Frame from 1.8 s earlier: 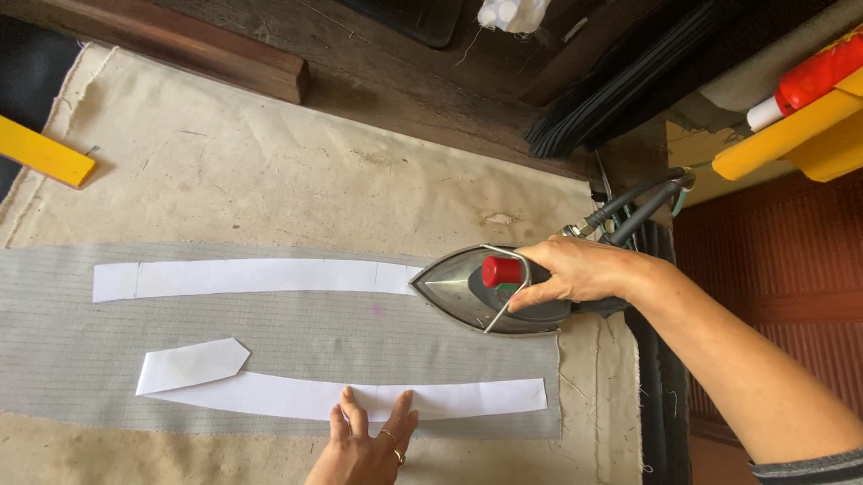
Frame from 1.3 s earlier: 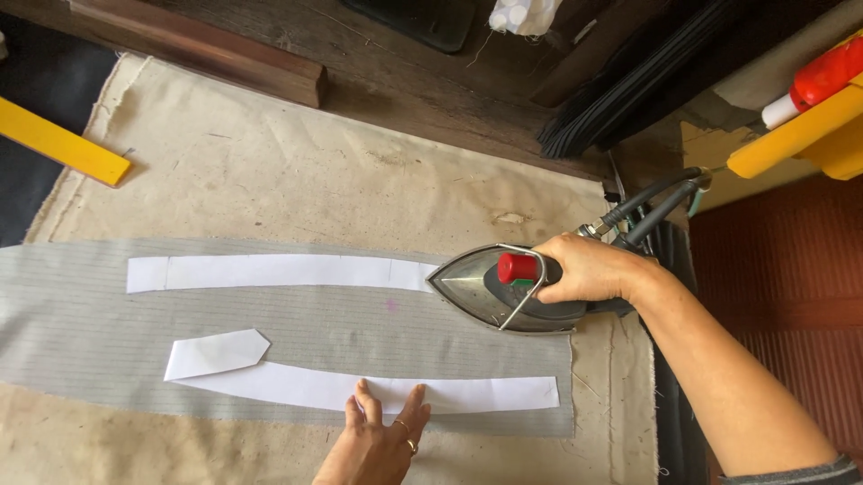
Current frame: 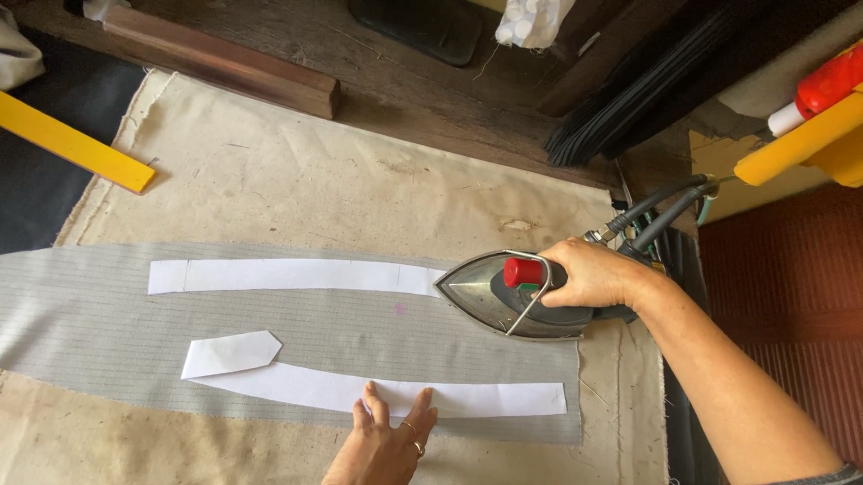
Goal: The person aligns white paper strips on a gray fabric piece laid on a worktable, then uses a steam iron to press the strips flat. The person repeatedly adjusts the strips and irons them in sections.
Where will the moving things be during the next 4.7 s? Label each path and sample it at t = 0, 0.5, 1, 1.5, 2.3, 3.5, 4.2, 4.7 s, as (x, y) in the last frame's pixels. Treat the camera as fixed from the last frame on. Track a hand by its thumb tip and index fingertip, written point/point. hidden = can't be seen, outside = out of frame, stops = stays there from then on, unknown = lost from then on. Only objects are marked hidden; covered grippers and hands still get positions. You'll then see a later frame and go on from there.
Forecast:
right hand: (546, 302)/(557, 292) (546, 301)/(558, 291) (545, 302)/(557, 290) (541, 302)/(554, 293) (553, 310)/(550, 276) (531, 428)/(553, 391) (538, 426)/(550, 397) (538, 426)/(545, 399)

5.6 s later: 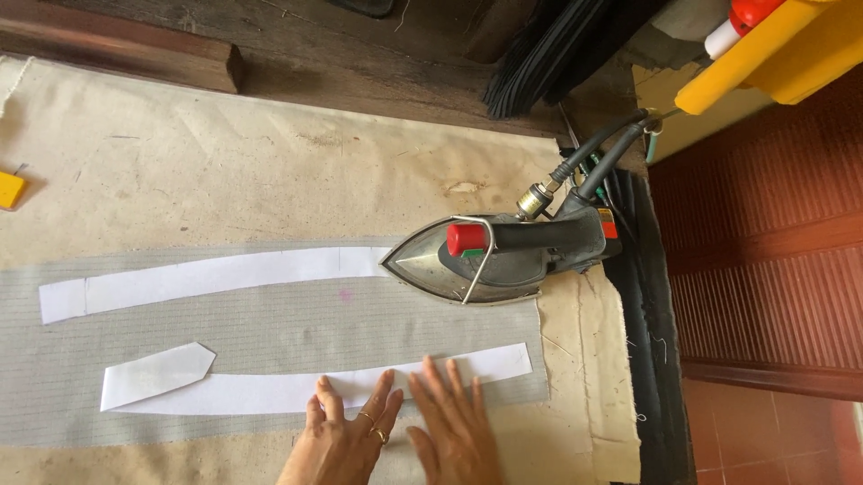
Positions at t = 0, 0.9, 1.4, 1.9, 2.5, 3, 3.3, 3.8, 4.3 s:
left hand: (374, 429)/(397, 391) (372, 427)/(390, 385) (383, 455)/(375, 380) (340, 464)/(297, 388) (361, 453)/(367, 403) (336, 440)/(329, 393) (346, 441)/(354, 396) (333, 436)/(351, 395) (328, 428)/(347, 392)
right hand: (414, 427)/(418, 375) (391, 426)/(391, 377) (383, 430)/(377, 385) stops

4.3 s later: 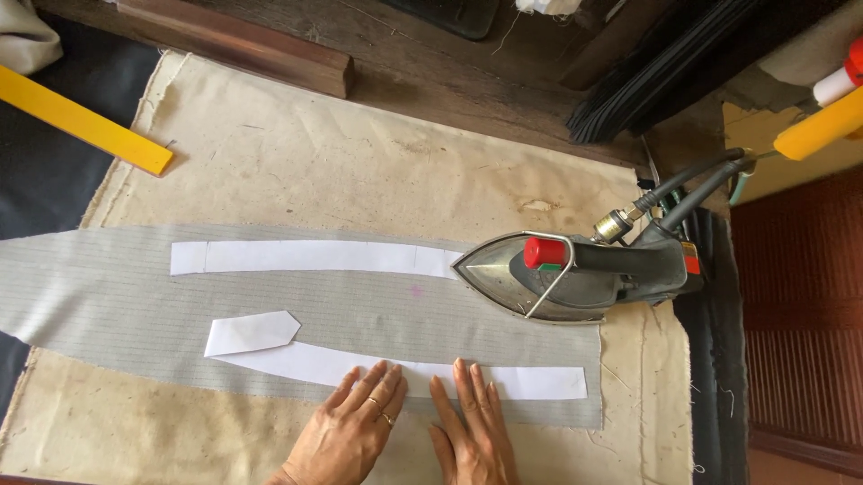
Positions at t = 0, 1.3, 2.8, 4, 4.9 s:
left hand: (382, 413)/(403, 382) (409, 416)/(428, 391) (415, 412)/(431, 387) (415, 407)/(429, 385) (368, 414)/(369, 374)
right hand: (432, 425)/(434, 382) (592, 276)/(591, 250) (537, 290)/(573, 276) (536, 286)/(566, 262) (448, 400)/(407, 384)

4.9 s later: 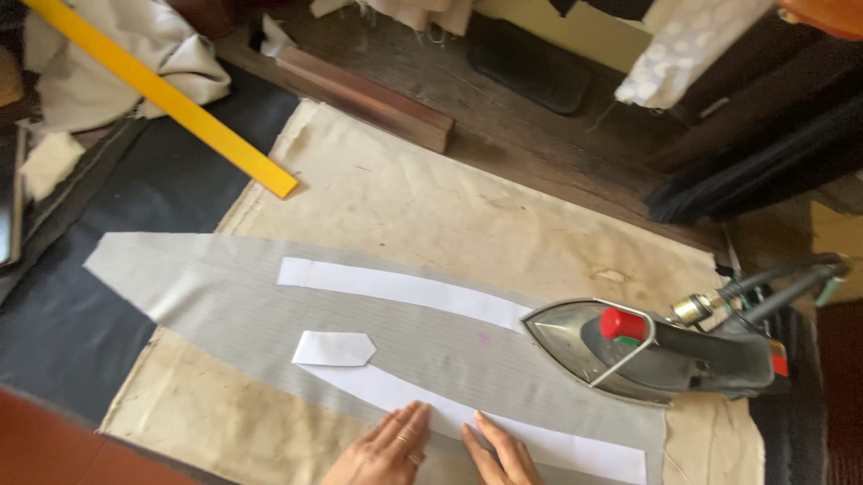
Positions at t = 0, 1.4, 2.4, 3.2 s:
left hand: (417, 450)/(425, 409) (308, 361)/(287, 359) (328, 389)/(293, 332) (364, 389)/(282, 326)
right hand: (503, 452)/(465, 427) (505, 456)/(465, 430) (518, 470)/(470, 426) (484, 454)/(465, 429)

